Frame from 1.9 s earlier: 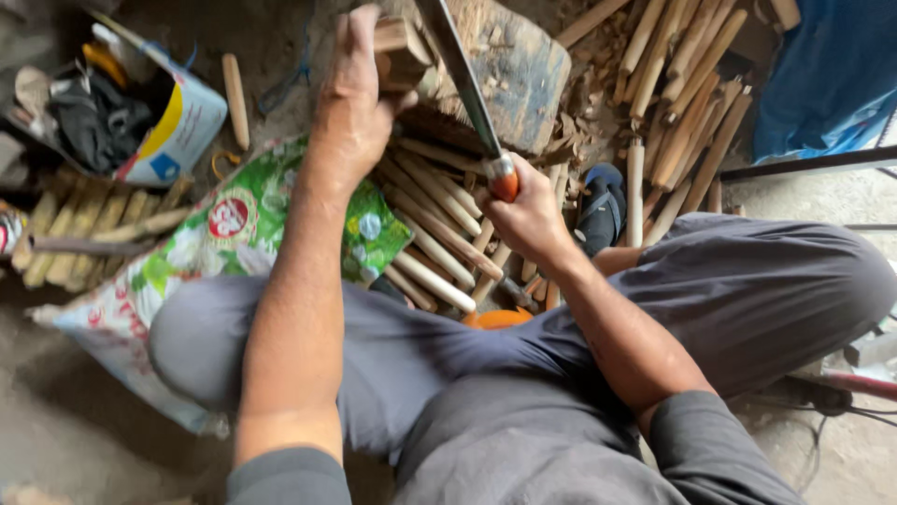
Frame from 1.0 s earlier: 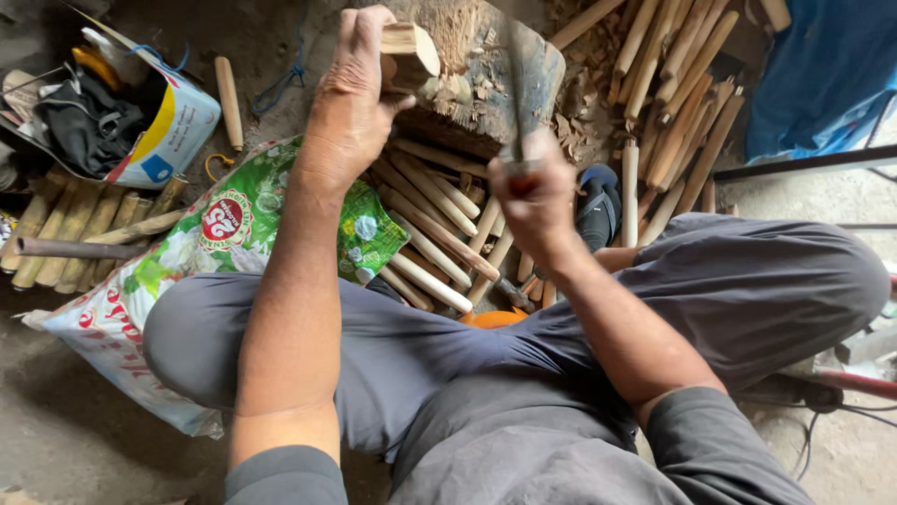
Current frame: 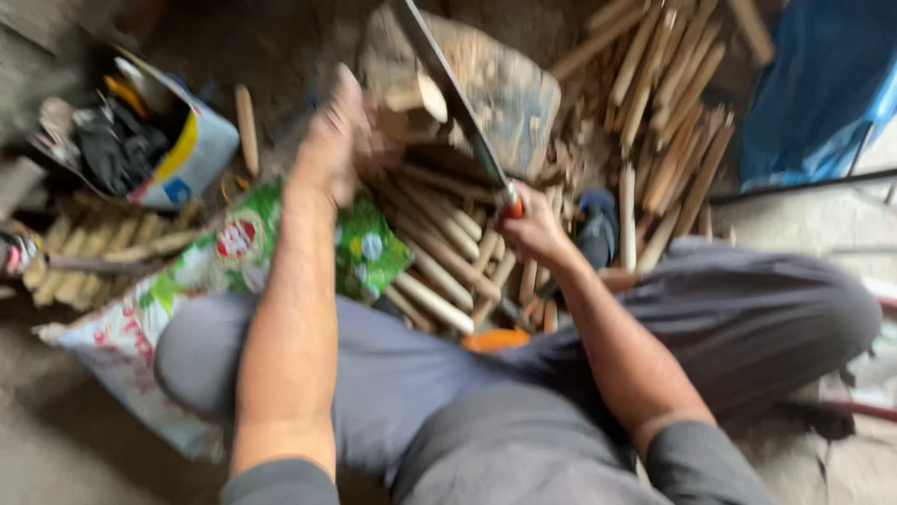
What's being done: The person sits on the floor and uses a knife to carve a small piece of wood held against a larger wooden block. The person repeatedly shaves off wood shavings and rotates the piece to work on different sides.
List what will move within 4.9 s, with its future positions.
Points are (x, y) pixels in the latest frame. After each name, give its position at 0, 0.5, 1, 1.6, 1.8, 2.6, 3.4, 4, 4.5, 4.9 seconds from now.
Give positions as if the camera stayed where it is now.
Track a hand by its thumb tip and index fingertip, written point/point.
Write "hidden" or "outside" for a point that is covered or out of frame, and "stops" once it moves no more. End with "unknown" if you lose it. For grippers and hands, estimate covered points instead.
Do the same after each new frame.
large knife with orange handle: (460, 109) (536, 90) (489, 102) (515, 112) (456, 125) (485, 105) (461, 120) (469, 116) (476, 94) (439, 91)
curved piece of carved wood: (412, 107) (436, 88) (417, 97) (412, 90) (408, 103) (416, 100) (409, 112) (405, 84) (398, 92) (382, 99)
left hand: (359, 83)/(391, 119) (439, 145)/(415, 72) (430, 116)/(396, 75) (428, 114)/(398, 75) (428, 118)/(401, 77) (426, 130)/(390, 85) (424, 130)/(391, 87) (423, 119)/(379, 80) (399, 106)/(395, 98) (347, 99)/(390, 80)
right hand: (493, 225)/(499, 210) (522, 211)/(538, 204) (491, 212)/(512, 214) (497, 205)/(511, 205) (481, 217)/(488, 208) (497, 212)/(510, 206) (470, 222)/(479, 210) (475, 226)/(485, 207) (499, 204)/(515, 194) (485, 199)/(498, 158)

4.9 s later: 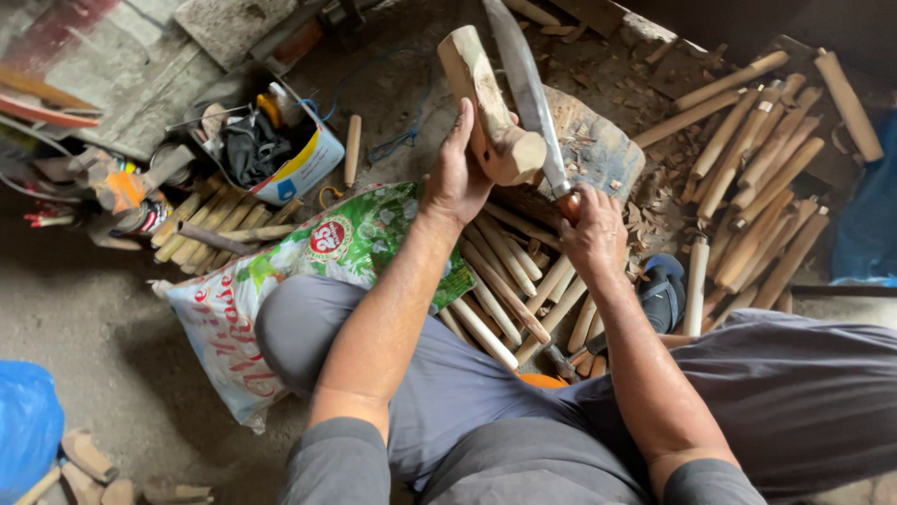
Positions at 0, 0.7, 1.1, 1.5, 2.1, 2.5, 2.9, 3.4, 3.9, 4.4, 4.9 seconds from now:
large knife with orange handle: (535, 115) (539, 116) (558, 127) (565, 139) (550, 182) (598, 183) (547, 137) (532, 141) (594, 155) (616, 152) (590, 123)
curved piece of carved wood: (489, 109) (499, 102) (503, 123) (520, 138) (521, 152) (530, 140) (514, 143) (512, 147) (519, 140) (520, 139) (532, 141)
left hand: (461, 103)/(499, 95) (495, 120)/(495, 76) (518, 136)/(507, 97) (525, 161)/(518, 133) (532, 175)/(526, 143) (541, 177)/(538, 142) (522, 157)/(518, 119) (519, 170)/(518, 136) (514, 171)/(527, 139) (521, 167)/(531, 137) (514, 148)/(542, 129)
right hand: (559, 221)/(580, 184) (561, 228)/(577, 187) (560, 227)/(566, 215) (562, 228)/(564, 218) (550, 219)/(560, 211) (575, 201)/(587, 202) (556, 230)/(557, 214) (544, 232)/(550, 227) (561, 207)/(570, 206) (577, 208)/(590, 211) (578, 205)/(589, 201)

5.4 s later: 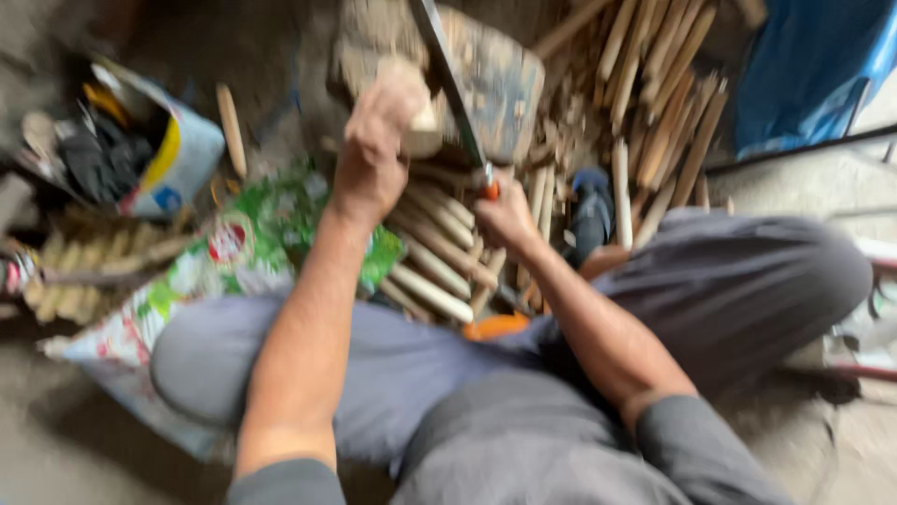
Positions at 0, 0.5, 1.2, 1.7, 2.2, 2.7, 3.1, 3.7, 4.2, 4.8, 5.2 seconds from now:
large knife with orange handle: (457, 101) (458, 111) (466, 104) (462, 114) (461, 100) (463, 102) (429, 113) (513, 102) (517, 125) (531, 101) (484, 104)
curved piece of carved wood: (418, 112) (437, 127) (419, 108) (434, 128) (433, 98) (381, 84) (367, 73) (384, 71) (388, 84) (390, 71) (387, 91)
left hand: (408, 124)/(427, 102) (414, 124)/(438, 101) (403, 138)/(436, 117) (424, 134)/(444, 121) (414, 132)/(440, 114) (390, 71)/(340, 45) (371, 55)/(332, 39) (364, 53)/(354, 36) (377, 58)/(359, 33) (397, 74)/(364, 43) (394, 112)/(378, 66)
right hand: (477, 208)/(475, 192) (474, 188)/(472, 171) (480, 199)/(475, 183) (471, 194)/(463, 171) (480, 189)/(478, 176) (478, 205)/(482, 190) (457, 213)/(469, 210) (479, 197)/(495, 202) (490, 207)/(503, 207) (491, 200)/(507, 200) (483, 203)/(500, 195)

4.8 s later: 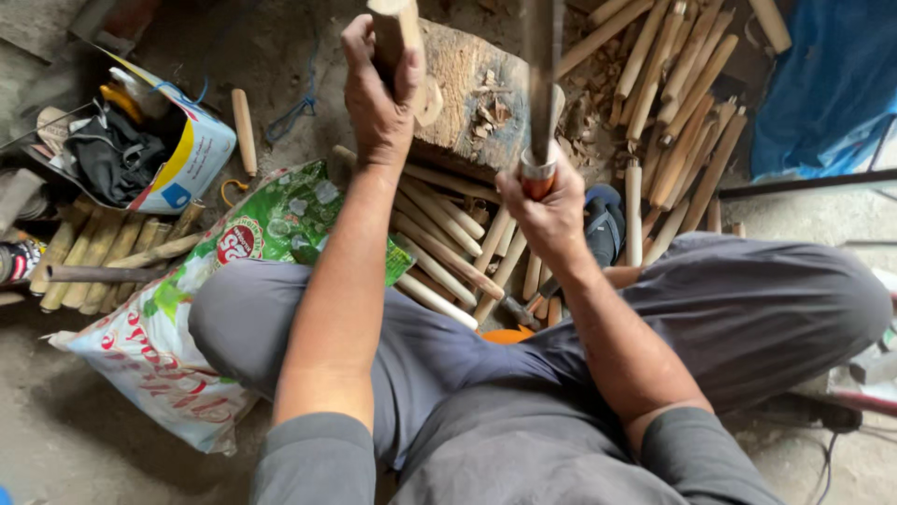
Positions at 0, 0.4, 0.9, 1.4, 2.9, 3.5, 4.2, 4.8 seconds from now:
large knife with orange handle: (542, 87) (494, 91) (452, 92) (458, 114) (472, 109) (458, 103) (456, 76) (461, 88)
curved piece of carved wood: (404, 56) (400, 76) (418, 76) (429, 91) (417, 73) (395, 64) (403, 67) (415, 93)
left hand: (411, 59)/(378, 27) (406, 97)/(393, 51) (426, 85)/(410, 47) (422, 91)/(415, 55) (428, 109)/(398, 65) (409, 99)/(373, 64) (394, 98)/(379, 48) (386, 104)/(427, 92)
right hand: (501, 186)/(517, 186) (492, 191)/(508, 183) (474, 199)/(477, 186) (472, 199)/(472, 185) (489, 216)/(489, 201) (482, 208)/(482, 193) (499, 164)/(510, 129) (494, 155)/(512, 124)

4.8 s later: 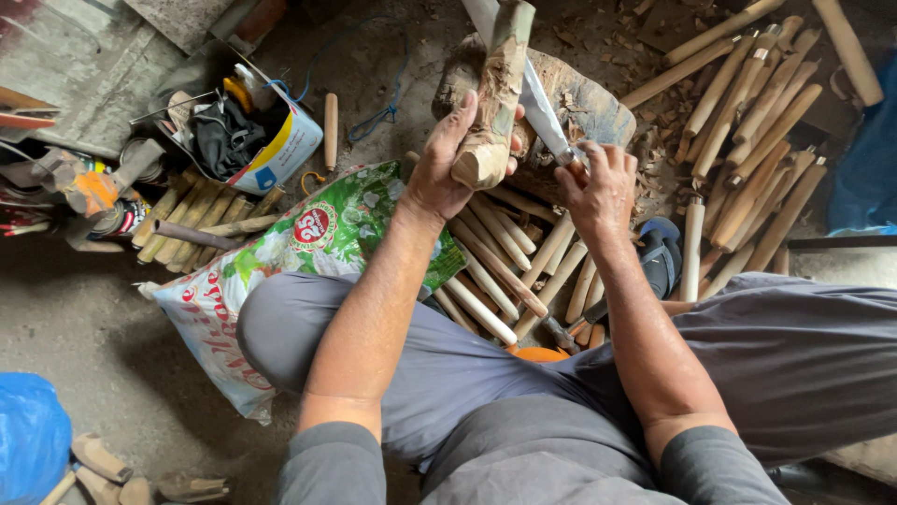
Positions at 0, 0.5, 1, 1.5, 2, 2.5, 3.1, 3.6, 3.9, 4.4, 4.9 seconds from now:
large knife with orange handle: (537, 104) (489, 17) (489, 17) (489, 17) (489, 17) (489, 17) (534, 91) (559, 98) (571, 97) (564, 90) (556, 102)
curved piece of carved wood: (495, 98) (542, 167) (525, 103) (524, 93) (529, 138) (512, 130) (492, 95) (481, 53) (508, 49) (511, 41) (515, 57)
left hand: (467, 105)/(506, 99) (505, 127)/(554, 150) (484, 121)/(483, 83) (529, 147)/(536, 122) (505, 163)/(524, 142) (474, 107)/(474, 92) (475, 82)/(438, 24) (492, 61)/(458, 11) (525, 56)/(499, 12) (533, 52)/outside (531, 43)/outside
right hand: (558, 171)/(581, 143) (597, 150)/(612, 88) (566, 165)/(583, 141) (534, 182)/(561, 146) (643, 121)/(621, 104) (565, 168)/(559, 119) (534, 184)/(559, 130) (553, 185)/(561, 175) (545, 182)/(561, 184) (554, 186)/(566, 182) (546, 197)/(554, 184)

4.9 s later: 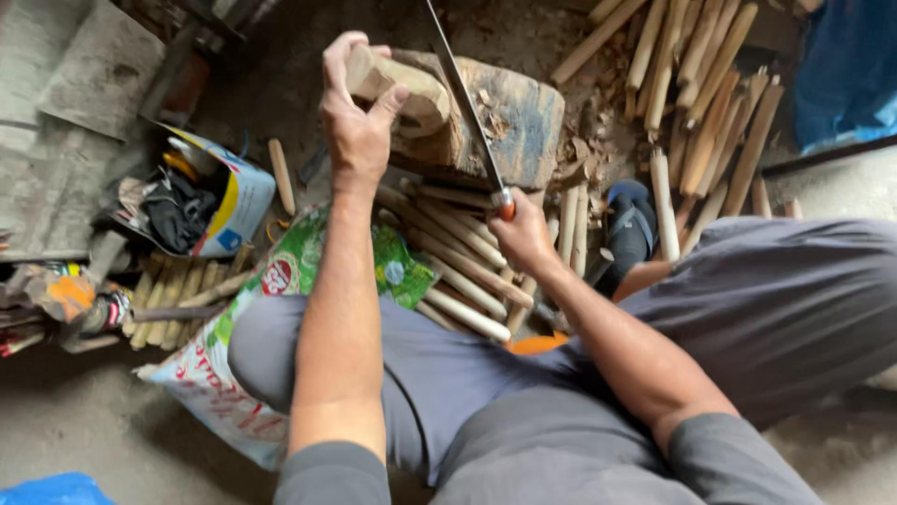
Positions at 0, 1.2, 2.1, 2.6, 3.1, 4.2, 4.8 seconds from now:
large knife with orange handle: (469, 112) (469, 119) (474, 112) (473, 114) (474, 116) (476, 125) (478, 129)
curved piece of carved wood: (401, 90) (423, 86) (379, 133) (365, 130) (365, 124) (389, 122) (399, 115)
left hand: (413, 71)/(361, 23) (442, 136)/(409, 94) (323, 130)/(324, 111) (305, 128)/(298, 103) (306, 134)/(329, 118) (388, 136)/(350, 91) (395, 119)/(364, 84)
right hand: (489, 205)/(493, 190) (485, 221)/(491, 210) (483, 213)/(492, 202) (484, 214)/(492, 203) (484, 215)/(493, 205) (500, 207)/(513, 200) (508, 211)/(518, 204)

